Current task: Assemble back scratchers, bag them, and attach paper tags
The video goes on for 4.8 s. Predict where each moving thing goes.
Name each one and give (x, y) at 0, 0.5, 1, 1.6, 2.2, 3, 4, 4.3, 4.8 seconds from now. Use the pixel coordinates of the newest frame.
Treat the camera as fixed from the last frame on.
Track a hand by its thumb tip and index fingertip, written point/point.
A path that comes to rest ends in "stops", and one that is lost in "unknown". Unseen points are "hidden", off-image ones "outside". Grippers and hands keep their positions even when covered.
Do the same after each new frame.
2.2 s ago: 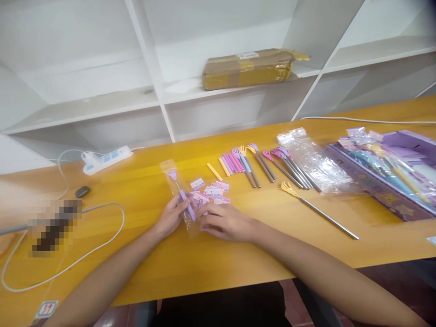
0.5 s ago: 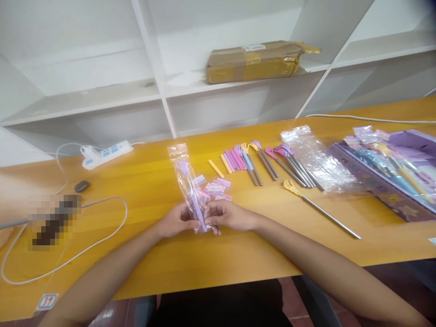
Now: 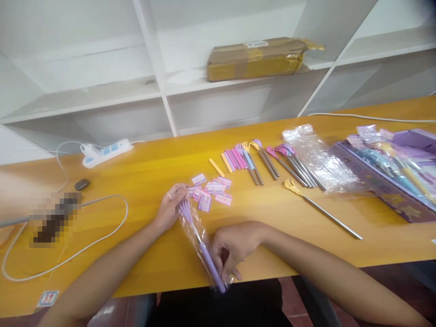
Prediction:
purple back scratcher in clear bag: (202, 245) (204, 258) (208, 262) (209, 265) (213, 265) stops
small pink paper tag: hidden hidden (213, 188) (213, 184) (203, 201) (208, 190) (204, 197) stops
left hand: (187, 192)/(188, 189) (196, 199)/(192, 195) (199, 203)/(194, 197) (194, 197)/(194, 199) (189, 198)/(197, 198) (195, 200)/(194, 196) (196, 200)/(198, 197) stops
right hand: (224, 292)/(227, 281) (215, 199)/(221, 199) (217, 195)/(219, 186) (219, 185)/(218, 185) (207, 201)/(208, 201) (215, 192)/(216, 190) (210, 193)/(211, 194) stops

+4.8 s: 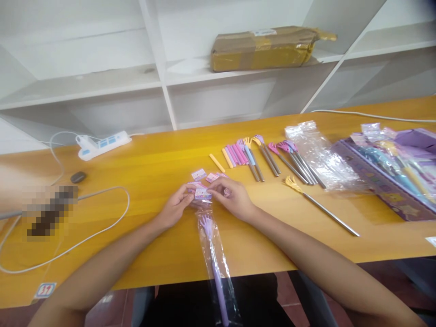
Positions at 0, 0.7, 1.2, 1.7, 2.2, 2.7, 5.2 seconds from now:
purple back scratcher in clear bag: (215, 260) (215, 260) (214, 259) (214, 260) (213, 252) (213, 254) (323, 159)
small pink paper tag: (202, 194) (201, 201) (200, 204) (202, 207) (202, 199) (202, 203) hidden
left hand: (195, 195)/(198, 192) (195, 192)/(197, 190) (195, 193)/(198, 192) (195, 194)/(200, 193) (203, 204)/(203, 201) (203, 208)/(202, 205) (191, 189)/(194, 189)
right hand: (208, 191)/(209, 191) (207, 196)/(205, 196) (207, 203)/(200, 198) (207, 197)/(204, 187) (210, 202)/(208, 201) (205, 209)/(209, 207) (352, 158)/(352, 150)

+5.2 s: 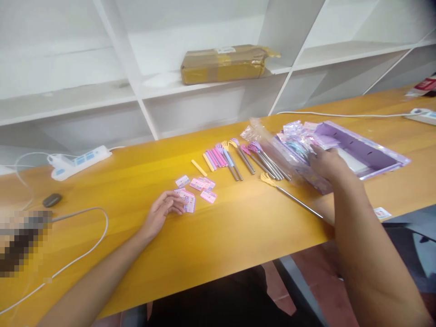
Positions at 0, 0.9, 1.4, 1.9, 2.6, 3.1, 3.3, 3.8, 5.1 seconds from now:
yellow telescopic back scratcher: (293, 196) (293, 196) (293, 196) (293, 196) (293, 196) (293, 196) (231, 188) (225, 193) (225, 193)
yellow handle sleeve: (199, 168) (199, 168) (199, 168) (199, 168) (143, 178) (152, 172) (147, 177) stops
stack of clear plastic bags: (260, 159) (260, 159) (260, 159) (260, 159) (260, 149) (252, 154) stops
bunch of metal back scratchers: (263, 161) (238, 157) (214, 158) stops
group of pastel handle sleeves: (213, 160) (213, 160) (196, 164) (180, 167) (180, 167) (162, 169) stops
left hand: (174, 198)/(178, 198) (175, 201)/(179, 200) (175, 201)/(179, 201) (175, 202)/(179, 203) (159, 192)/(146, 180) (169, 185)/(160, 170) (184, 203)/(183, 182) (187, 228)/(196, 208) (183, 220)/(191, 202)
right hand: (310, 153)/(310, 147) (234, 161)/(240, 151) (214, 162)/(219, 151) (214, 149)/(224, 137) (243, 160)/(249, 149) (248, 172)/(253, 161) (236, 197)/(240, 186) (239, 186)/(242, 178) unknown

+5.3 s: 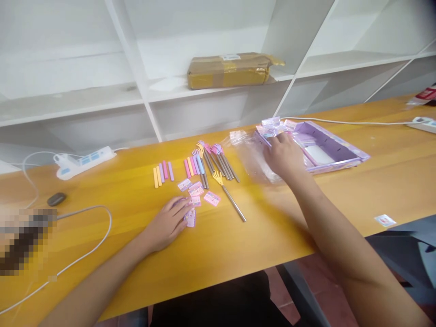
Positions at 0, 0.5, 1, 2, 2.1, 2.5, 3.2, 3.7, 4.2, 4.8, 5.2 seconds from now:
yellow telescopic back scratcher: (229, 196) (229, 196) (229, 196) (229, 197) (229, 198) (230, 198) (222, 177) (220, 188) (217, 192) (210, 188) (211, 191)
yellow handle sleeve: (155, 178) (155, 178) (155, 178) (155, 178) (151, 178) (146, 177) (172, 202) (180, 203) (179, 206) (176, 202) (177, 206)
left hand: (186, 220)/(195, 204) (190, 218)/(192, 194) (186, 214)/(192, 197) (154, 189)/(155, 182) (152, 187)/(150, 181) (148, 187)/(149, 182) (170, 203)/(174, 201) (175, 210)/(185, 197) (175, 214)/(186, 201) (174, 210)/(184, 199) (175, 213)/(184, 202)
right hand: (264, 148)/(267, 146) (218, 183)/(221, 184) (225, 176)/(230, 180) (224, 192)/(234, 195) (225, 193)/(234, 196) (228, 192)/(234, 195) (223, 168)/(223, 175) (222, 179)/(220, 187) (219, 183)/(217, 192) (229, 168)/(221, 179) (230, 170)/(223, 183)

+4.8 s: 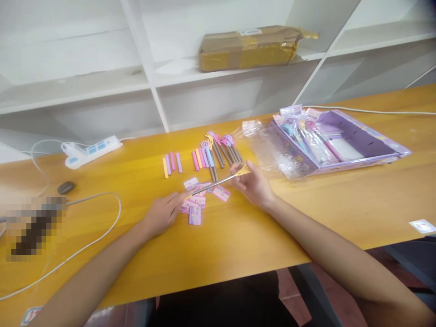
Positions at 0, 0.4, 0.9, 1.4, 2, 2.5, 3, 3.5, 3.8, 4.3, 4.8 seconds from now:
yellow telescopic back scratcher: (220, 182) (221, 185) (219, 187) (220, 188) (219, 191) (217, 196) (210, 207) (212, 211) stops
yellow handle sleeve: (185, 197) (186, 201) (183, 203) (183, 205) (183, 209) (182, 211) (185, 218) (187, 220) (191, 220) stops
left hand: (181, 203)/(191, 191) (182, 206)/(191, 195) (181, 206)/(190, 195) (182, 207)/(189, 199) (184, 211)/(190, 205) (186, 214)/(189, 207) (190, 219)/(194, 213) (193, 222)/(197, 216) (195, 223)/(199, 214) (196, 225)/(206, 209) (195, 224)/(206, 210)
right hand: (243, 161)/(233, 172) (243, 162)/(234, 177) (244, 166)/(233, 180) (246, 168)/(233, 183) (246, 170)/(234, 186) (243, 175)/(229, 191) (234, 190)/(221, 210) (229, 194)/(216, 214) (234, 191)/(215, 206) (238, 187)/(216, 204) (231, 192)/(210, 209)

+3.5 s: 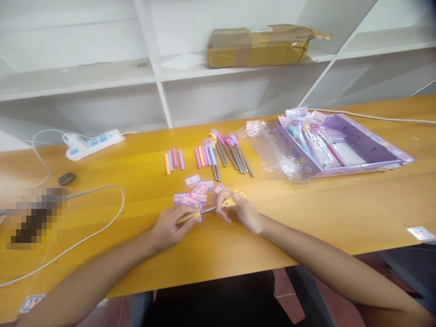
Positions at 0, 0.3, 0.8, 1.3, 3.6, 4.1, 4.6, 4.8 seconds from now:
yellow telescopic back scratcher: (213, 208) (214, 208) (215, 208) (213, 209) (327, 188) (332, 193) (306, 179) (292, 175)
yellow handle sleeve: (189, 216) (193, 217) (198, 216) (197, 216) (199, 233) (197, 225) (197, 223) (195, 222)
left hand: (194, 218)/(198, 213) (196, 219)/(201, 211) (197, 221)/(207, 206) (196, 221)/(207, 207) (206, 236)/(194, 242) (200, 230)/(192, 236) (200, 224)/(191, 234) (198, 222)/(189, 233)
right hand: (233, 192)/(218, 212) (237, 190)/(217, 203) (242, 186)/(217, 202) (234, 191)/(212, 206) unknown

